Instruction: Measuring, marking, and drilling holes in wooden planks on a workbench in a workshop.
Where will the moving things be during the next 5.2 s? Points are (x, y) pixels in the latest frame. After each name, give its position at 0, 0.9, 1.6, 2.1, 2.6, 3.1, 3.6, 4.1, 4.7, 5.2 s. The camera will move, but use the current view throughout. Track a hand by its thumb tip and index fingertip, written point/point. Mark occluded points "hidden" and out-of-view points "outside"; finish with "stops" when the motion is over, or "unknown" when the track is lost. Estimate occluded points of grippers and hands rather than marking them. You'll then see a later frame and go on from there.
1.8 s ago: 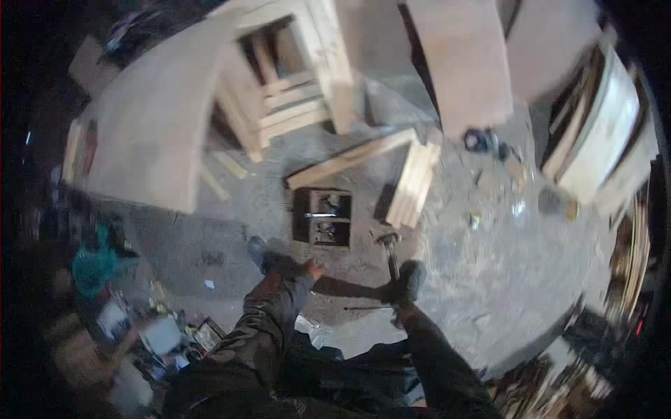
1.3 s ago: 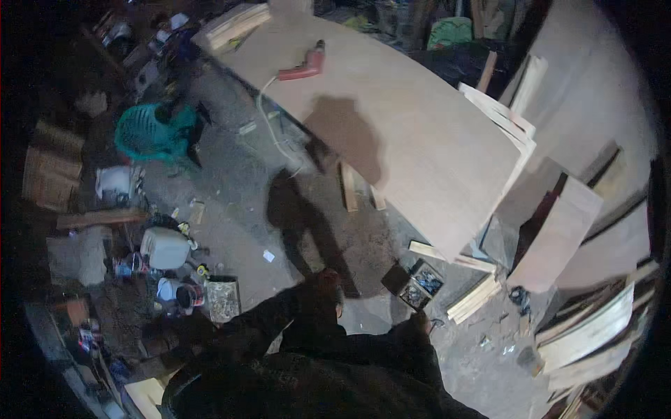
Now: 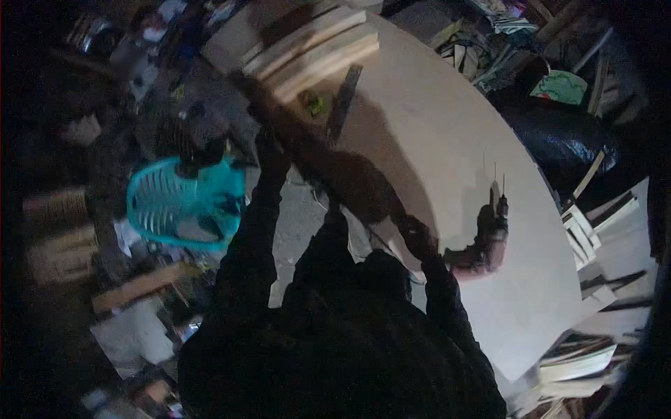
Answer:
yellowish wooden plank with a knot: hidden (382, 96) (431, 151) (427, 146) (421, 140) (424, 151) stops
yellowish wooden plank: (330, 68) (323, 63) (386, 99) (411, 163) (406, 154) (407, 164) stops
pale wooden plank: hidden hidden hidden hidden hidden (327, 51) (418, 69) (437, 146) (444, 145) (445, 142)
pale wooden plank with a dark knot: hidden hidden hidden hidden hidden (322, 36) (416, 53) (449, 131) (456, 136) (468, 120)
red electric drill: (495, 243) (495, 243) (495, 243) (495, 243) (495, 243) (495, 243) (495, 243) (495, 243) (509, 273) (514, 271)
left hand: (293, 140)/(281, 125) (336, 112)/(340, 92) (321, 124)/(324, 100) (379, 148)/(382, 103) (379, 132)/(373, 95) (304, 61)/(289, 39) (369, 72)/(373, 42) (417, 136)/(435, 113) (421, 136)/(444, 115) (448, 114)/(452, 107)
right hand: (402, 225)/(401, 220) (383, 141)/(398, 123) (436, 202)/(453, 201) (462, 208)/(471, 203) (473, 203)/(474, 203) (461, 226)/(466, 226) (459, 220)/(466, 217) (462, 232)/(478, 231) (513, 256)/(521, 263) (511, 260)/(527, 268)

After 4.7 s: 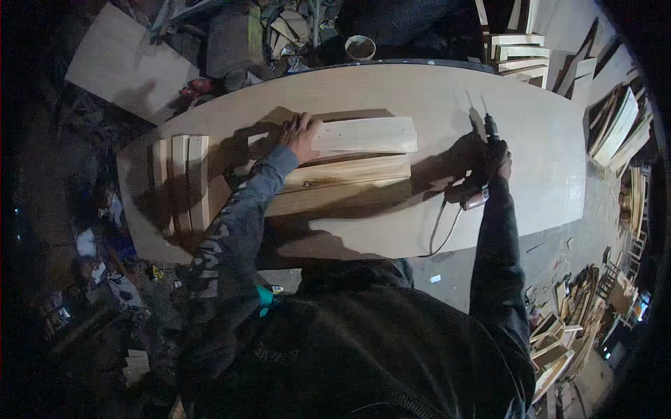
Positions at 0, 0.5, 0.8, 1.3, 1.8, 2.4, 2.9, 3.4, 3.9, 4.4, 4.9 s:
pale wooden plank: (344, 146) (342, 144) (342, 144) (333, 159) stops
pale wooden plank with a dark knot: (344, 130) (338, 105) (342, 107) (326, 135) stops
black marker pen: hidden hidden hidden hidden hidden hidden (329, 192) (323, 192) (329, 193) (387, 151) (339, 147)
left hand: (321, 160)/(318, 120) (319, 122)/(317, 103) (321, 112)/(321, 104) (265, 183)/(248, 173) (274, 210)/(263, 200) (325, 215)/(303, 182) (285, 210)/(271, 197) (286, 209)/(281, 199) (276, 207)/(275, 200) (274, 161)/(265, 155) (270, 163)/(264, 165)
right hand: (486, 148)/(498, 144) (487, 155)/(506, 146) (447, 146)/(464, 129) (416, 149)/(420, 138) (453, 163)/(463, 143) (547, 296)/(579, 282) (322, 198)/(319, 193) (319, 200)/(317, 192) (321, 201)/(318, 193) (380, 151)/(376, 147) (331, 151)/(329, 144)

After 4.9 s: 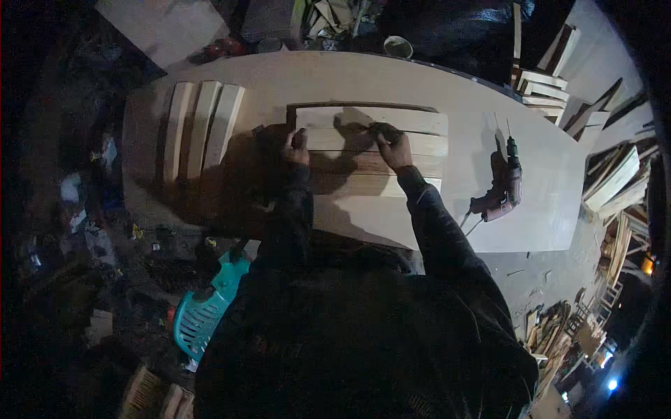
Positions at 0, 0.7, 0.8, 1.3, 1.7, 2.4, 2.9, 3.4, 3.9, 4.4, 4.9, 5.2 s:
pale wooden plank: (369, 141) (370, 141) (370, 141) (377, 138) (371, 124) stops
pale wooden plank with a dark knot: (372, 118) (372, 118) (372, 118) (378, 117) (372, 103) stops
yellow-green tape measure: (258, 193) (258, 193) (258, 193) (258, 193) (258, 193) (258, 193) (258, 193) (240, 176) (376, 205) (340, 186) (347, 188) (337, 186)
black marker pen: (384, 131) (386, 125) (387, 125) (464, 181) (475, 222) (429, 170) (438, 161) (376, 192) (400, 203) (445, 191) (453, 190) (437, 180)
left hand: (305, 132)/(295, 133) (302, 133)/(293, 128) (302, 136)/(286, 132) (371, 151)/(375, 103) (367, 197)/(384, 150) (386, 185)/(388, 154) (343, 172)/(320, 142) (245, 175)/(239, 166) (385, 208)/(380, 185) (343, 188)/(342, 180) (347, 184)/(343, 180) (348, 185)/(341, 180)
right hand: (376, 133)/(374, 126) (378, 122)/(375, 117) (373, 127)/(370, 122) (460, 177)/(456, 170) (475, 217)/(472, 211) (421, 185)/(421, 169) (432, 171)/(431, 156) (371, 194)/(370, 188) (388, 209)/(385, 205) (434, 192)/(437, 190) (457, 175)/(439, 188) (424, 178)/(422, 178)

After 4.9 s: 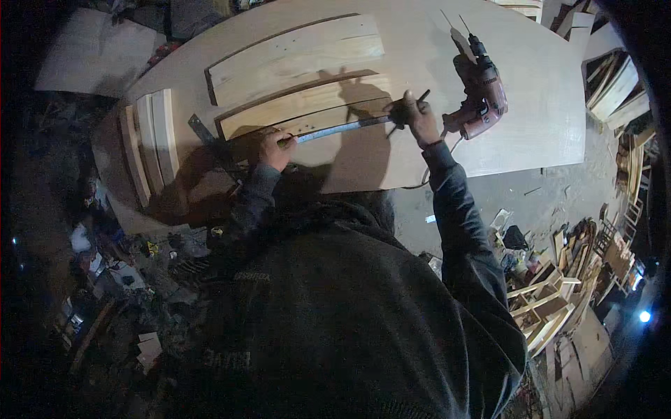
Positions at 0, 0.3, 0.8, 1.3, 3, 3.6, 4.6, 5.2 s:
pale wooden plank: (299, 68) (299, 68) (299, 68) (299, 68) (315, 65) (306, 67) (307, 52) (309, 55)
pale wooden plank with a dark knot: (292, 48) (292, 48) (292, 48) (292, 48) (312, 49) (303, 49) (300, 37) (300, 33)
yellow-green tape measure: (281, 144) (280, 144) (281, 142) (281, 143) (433, 128) (427, 130) (430, 140) (429, 130)
black marker pen: (411, 110) (385, 103) (380, 103) (377, 105) (429, 121) (418, 125) (422, 129) (424, 124)
left hand: (293, 138)/(289, 135) (295, 138)/(288, 136) (296, 141)/(289, 133) (295, 140)/(289, 136) (299, 68)/(299, 31) (298, 78)/(301, 57) (309, 77)/(302, 28) (292, 33)/(290, 28)
right hand: (408, 91)/(394, 112) (368, 105)/(367, 106) (362, 112)/(362, 108) (360, 116)/(359, 112) (443, 126)/(440, 117) (440, 126)/(438, 120) (442, 134)/(441, 129) (439, 125)/(437, 120)

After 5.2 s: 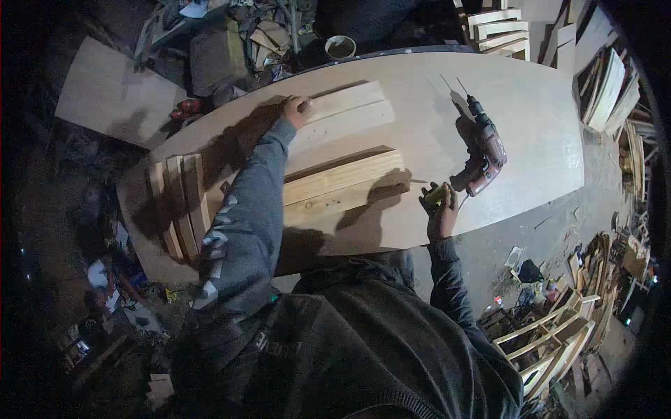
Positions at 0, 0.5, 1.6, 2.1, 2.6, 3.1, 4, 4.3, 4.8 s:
pale wooden plank with a dark knot: (320, 108) (324, 131) stops
yellow-green tape measure: (437, 196) (370, 199) (291, 147) (293, 149) (291, 152) (290, 153) (292, 154) (285, 163) (218, 224)
metal try square: (231, 197) (231, 197) (231, 197) (231, 197) (231, 197) (231, 197) (231, 197) (241, 206) (257, 220)
black marker pen: (433, 189) (384, 203) (405, 108) (414, 100) (380, 104) (378, 103) (388, 98) (423, 110) (353, 187)
left hand: (312, 107)/(309, 101) (362, 183)/(373, 183) (303, 138)/(296, 136) (307, 140)/(296, 145) (305, 137)/(296, 145) (304, 139)/(294, 144) (307, 139)/(297, 143) (291, 147)/(281, 147) (249, 213)/(230, 205)
right hand: (446, 189)/(444, 183) (386, 194)/(382, 185) (398, 112)/(399, 113) (408, 92)/(395, 101) (366, 111)/(364, 109) (365, 110)/(364, 110) (373, 105)/(369, 105) (443, 106)/(425, 106) (343, 181)/(337, 174)

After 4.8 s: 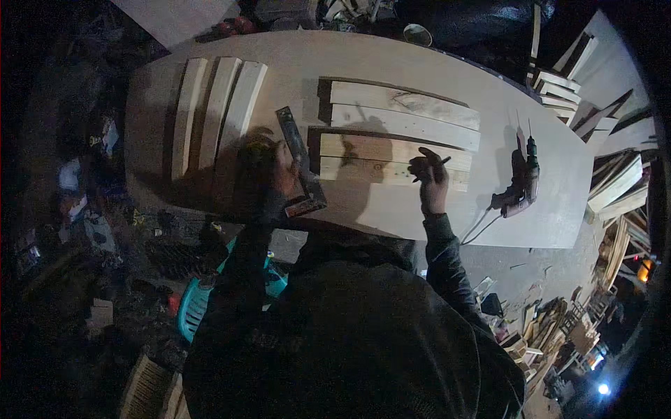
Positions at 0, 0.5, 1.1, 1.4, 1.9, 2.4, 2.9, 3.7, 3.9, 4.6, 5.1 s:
yellowish wooden plank with a knot: (393, 149) (393, 149) (398, 145) (400, 142) (404, 144) (402, 143) (407, 145) stops
yellowish wooden plank: (390, 172) (390, 172) (397, 166) (397, 163) (401, 164) stops
pale wooden plank: (406, 125) (406, 125) (406, 125) (406, 125) (406, 125) (406, 125) (406, 125) (406, 125) (406, 125) (373, 115) (365, 113)
metal try square: (300, 162) (301, 160) (481, 176) (474, 146) (468, 136) (466, 139) (466, 145) (463, 134) stops
black marker pen: (433, 169) (357, 196) (480, 200) hidden hidden hidden (499, 159) hidden hidden hidden hidden
left hand: (294, 152)/(275, 135) (301, 137)/(293, 125) (395, 184)/(417, 137) (393, 179)/(410, 133) (405, 176)/(423, 138) (403, 179)/(422, 139) (404, 178)/(425, 140) (404, 177)/(426, 140) (404, 176)/(423, 140) (309, 111)/(293, 107) (287, 97)/(286, 101)
right hand: (428, 159)/(420, 151) (350, 197)/(353, 184) (478, 194)/(481, 185) (471, 167)/(477, 159) (461, 165)/(470, 152) (462, 165)/(470, 153) (485, 168)/(495, 159) (458, 165)/(467, 154) stops

